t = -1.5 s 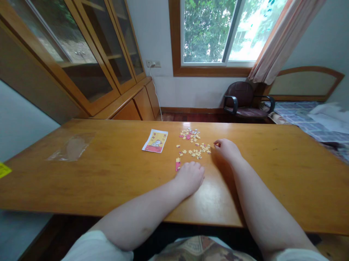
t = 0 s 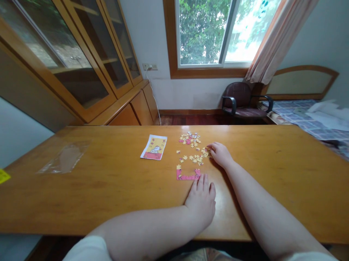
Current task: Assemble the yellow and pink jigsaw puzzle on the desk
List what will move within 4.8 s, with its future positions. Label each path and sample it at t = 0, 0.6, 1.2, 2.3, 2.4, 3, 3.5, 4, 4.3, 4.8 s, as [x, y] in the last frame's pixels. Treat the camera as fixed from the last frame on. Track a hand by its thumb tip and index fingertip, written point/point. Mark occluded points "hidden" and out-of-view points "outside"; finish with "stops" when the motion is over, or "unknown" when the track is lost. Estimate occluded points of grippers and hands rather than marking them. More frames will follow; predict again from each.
yellow puzzle edge piece: hidden hidden hidden [191, 160] [191, 161] [196, 160] [196, 166] stops
right hand: [211, 149]/[207, 148] [206, 153]/[201, 153] [193, 162]/[189, 162] [192, 161]/[193, 161] [193, 162]/[194, 161] [197, 162]/[196, 161] [199, 166]/[196, 166] [199, 166]/[195, 166] [198, 166]/[195, 167] [200, 161]/[198, 162]

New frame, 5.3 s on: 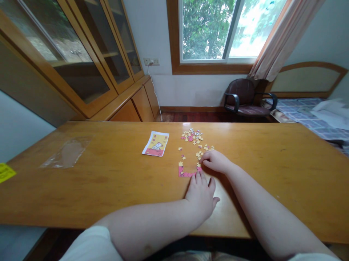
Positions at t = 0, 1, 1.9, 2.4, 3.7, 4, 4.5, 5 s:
left hand: [220, 198]/[212, 177] [220, 196]/[210, 173] [220, 198]/[208, 172] [224, 202]/[209, 173] [233, 207]/[221, 182] stops
right hand: [206, 162]/[199, 165] [206, 155]/[202, 156] [209, 151]/[204, 150] [205, 158]/[200, 158] [202, 158]/[199, 158] [200, 155]/[201, 158] [201, 156]/[200, 158] [202, 158]/[199, 158]

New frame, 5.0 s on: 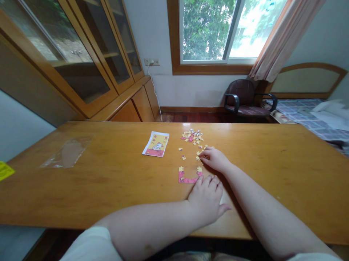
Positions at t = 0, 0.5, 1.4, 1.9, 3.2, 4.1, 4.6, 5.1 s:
left hand: [233, 207]/[222, 182] [233, 208]/[221, 182] [233, 208]/[221, 183] [233, 208]/[221, 183] [209, 175]/[202, 172] [195, 163]/[198, 159] [195, 164]/[199, 160] [200, 162]/[200, 157]
right hand: [202, 158]/[200, 158] [201, 158]/[200, 160] [204, 156]/[198, 155] [201, 158]/[195, 157] [203, 155]/[199, 155] [205, 162]/[201, 163] [207, 164]/[201, 163] [204, 157]/[202, 158]

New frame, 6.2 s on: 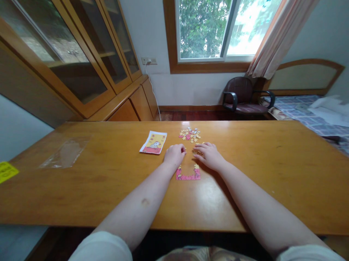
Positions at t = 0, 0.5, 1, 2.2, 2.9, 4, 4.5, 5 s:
left hand: [185, 152]/[185, 152] [176, 144]/[177, 145] [183, 149]/[186, 148] [185, 152]/[185, 153] [180, 151]/[184, 150] [186, 152]/[187, 152] stops
right hand: [194, 156]/[193, 151] [194, 155]/[194, 149] [198, 151]/[194, 150] [199, 153]/[196, 156] [200, 152]/[196, 154] [200, 153]/[196, 154] [200, 151]/[195, 148] [193, 155]/[190, 151]

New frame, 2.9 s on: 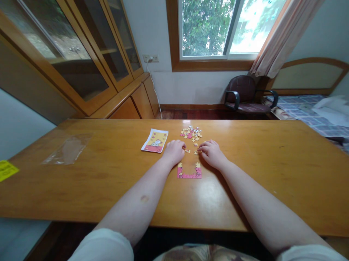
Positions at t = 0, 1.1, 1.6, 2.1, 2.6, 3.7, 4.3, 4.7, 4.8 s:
left hand: [181, 149]/[185, 149] [187, 151]/[188, 151] [187, 151]/[187, 150] [189, 151]/[188, 149] [190, 150]/[189, 149] [188, 149]/[188, 150] stops
right hand: [201, 151]/[197, 153] [201, 152]/[197, 153] [201, 149]/[196, 147] [194, 154]/[191, 149] [197, 151]/[193, 151] stops

